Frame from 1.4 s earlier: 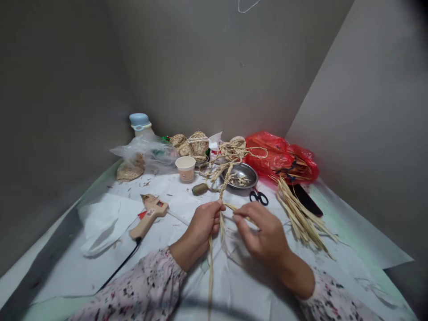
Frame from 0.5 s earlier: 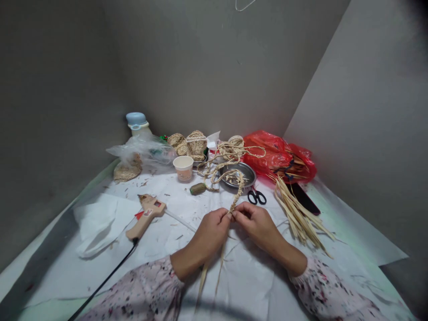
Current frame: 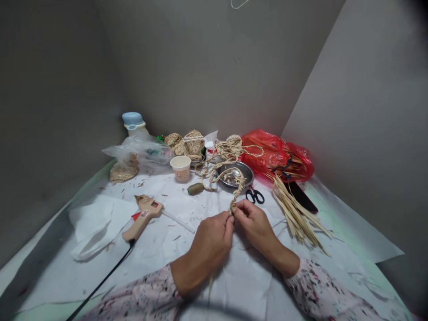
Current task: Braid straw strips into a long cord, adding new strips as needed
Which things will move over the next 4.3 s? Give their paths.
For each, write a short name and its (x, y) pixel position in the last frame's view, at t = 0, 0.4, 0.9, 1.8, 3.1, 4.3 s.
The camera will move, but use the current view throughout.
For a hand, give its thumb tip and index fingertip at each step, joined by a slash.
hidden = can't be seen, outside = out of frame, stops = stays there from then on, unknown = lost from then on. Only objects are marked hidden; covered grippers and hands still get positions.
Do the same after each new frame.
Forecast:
braided straw cord: (236, 194) (234, 182) (228, 183) (220, 187) (219, 188) (225, 185)
left hand: (230, 219)/(233, 230) (230, 210)/(231, 212) (220, 194)/(224, 192) (221, 200)/(220, 209) (235, 212)/(232, 224) (230, 210)/(231, 216)
right hand: (235, 210)/(233, 213) (230, 190)/(230, 195) (228, 195)/(228, 199) (227, 204)/(224, 210) (210, 179)/(213, 181) (232, 204)/(227, 204)

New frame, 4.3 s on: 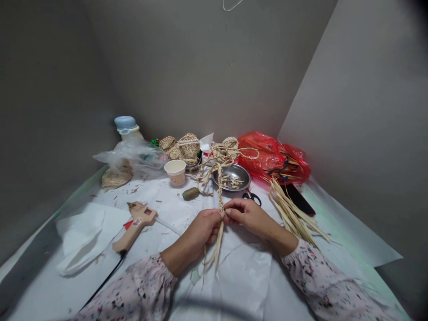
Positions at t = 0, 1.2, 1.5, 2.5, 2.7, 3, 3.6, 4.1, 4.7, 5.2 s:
wide straw strip: hidden (265, 177) (252, 203) (211, 267) (222, 267) (226, 267) (228, 268) (217, 268) (198, 272) (189, 285)
left hand: (225, 217)/(227, 223) (225, 213)/(226, 221) (223, 212)/(220, 219) (225, 214)/(220, 220) (226, 212)/(219, 220) (225, 212)/(218, 219) (226, 213)/(220, 219) (227, 214)/(222, 222) (227, 217)/(225, 224) (224, 216)/(224, 227)
right hand: (228, 211)/(223, 211) (252, 183)/(246, 188) (236, 224)/(233, 224) (223, 214)/(222, 216) (227, 210)/(223, 213) (226, 210)/(222, 212) (225, 208)/(225, 209) (229, 209)/(224, 211) (227, 213)/(222, 216) (227, 213)/(224, 216)

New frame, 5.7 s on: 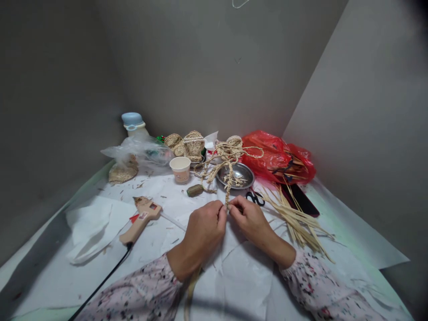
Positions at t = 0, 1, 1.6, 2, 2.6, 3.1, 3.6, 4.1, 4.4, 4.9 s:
left hand: (225, 209)/(224, 220) (233, 221)/(232, 229) (229, 209)/(229, 222) (223, 212)/(225, 221) (227, 204)/(221, 214) (229, 206)/(227, 217) (230, 212)/(229, 221) (224, 208)/(224, 218) (230, 216)/(232, 223) (232, 225)/(231, 229)
right hand: (231, 207)/(228, 210) (232, 202)/(232, 205) (231, 207)/(228, 210) (232, 207)/(226, 211) (227, 220)/(221, 216) (233, 204)/(226, 210) (230, 210)/(227, 215) (232, 207)/(231, 212) (233, 204)/(230, 207) (231, 201)/(230, 206)

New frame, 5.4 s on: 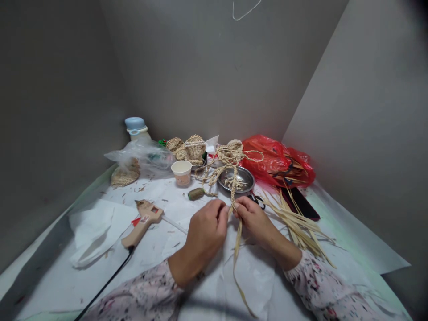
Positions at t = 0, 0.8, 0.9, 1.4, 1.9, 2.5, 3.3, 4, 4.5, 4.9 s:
braided straw cord: (233, 191) (228, 194) (226, 194) (221, 194) (222, 193) (220, 192) (224, 192) (224, 192) (223, 192) (218, 190)
straw strip: hidden hidden hidden hidden (269, 202) (246, 195) (230, 215) (269, 186) (282, 176) (238, 209)
left hand: (228, 210)/(228, 216) (230, 214)/(229, 226) (229, 213)/(230, 226) (227, 207)/(222, 222) (228, 207)/(228, 216) (226, 207)/(225, 217) (228, 209)/(221, 223) (228, 209)/(229, 220) (227, 206)/(227, 217) (225, 203)/(227, 212)
right hand: (234, 204)/(234, 210) (234, 209)/(230, 216) (234, 210)/(233, 219) (227, 227)/(223, 227) (277, 206)/(278, 210) (258, 197)/(250, 193) (236, 203)/(229, 196) (265, 187)/(270, 167) (282, 176)/(293, 150) (245, 216)/(234, 181)

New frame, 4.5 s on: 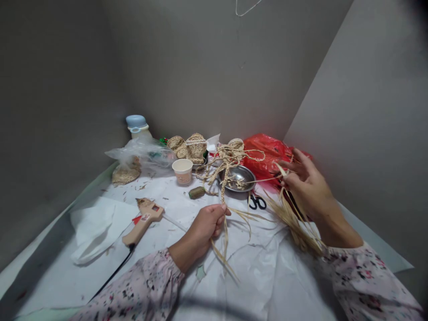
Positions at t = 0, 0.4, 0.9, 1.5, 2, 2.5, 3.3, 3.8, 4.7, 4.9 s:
braided straw cord: (223, 191) (219, 189) (216, 189) (215, 190) (217, 190) (221, 190) (228, 192) (230, 195) stops
straw strip: (284, 176) (239, 208) (228, 220) (225, 225) (225, 246) (227, 250) (230, 256) (227, 260) hidden hidden
left hand: (227, 205)/(228, 216) (226, 202)/(228, 211) (225, 202)/(221, 213) (224, 202)/(218, 213) (225, 202)/(224, 211) (229, 204)/(229, 213) (236, 216)/(236, 221) (237, 216)/(236, 225) (227, 212)/(227, 223) (230, 217)/(232, 226)
right hand: (284, 176)/(295, 149) (246, 216)/(235, 180) (236, 228)/(223, 193) (232, 235)/(217, 200) (242, 217)/(225, 194) (292, 182)/(289, 164) (237, 211)/(231, 212) (236, 214)/(230, 219) (235, 211)/(234, 214) (235, 209)/(233, 212)

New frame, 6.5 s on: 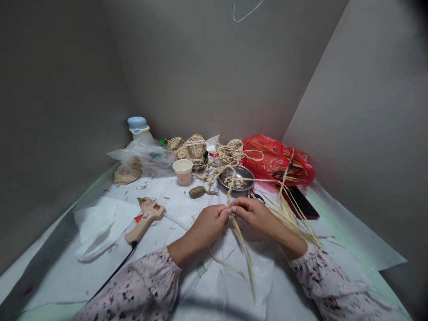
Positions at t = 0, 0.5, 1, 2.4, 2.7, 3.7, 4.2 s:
braided straw cord: (229, 192) (228, 191) (228, 191) (220, 190) (224, 189) (221, 188) (219, 188)
thin straw strip: (259, 180) (259, 180) (259, 180) (259, 180) (257, 180) (245, 228) (236, 245)
left hand: (231, 209)/(226, 223) (229, 209)/(226, 222) (229, 209)/(226, 222) (224, 201)/(223, 212) (227, 202)/(224, 213) unknown
right hand: (232, 209)/(229, 213) (236, 219)/(233, 219) (236, 210)/(237, 220) (248, 256)/(260, 271) (255, 189)/(251, 188) (248, 236)/(252, 252) (230, 210)/(231, 211)

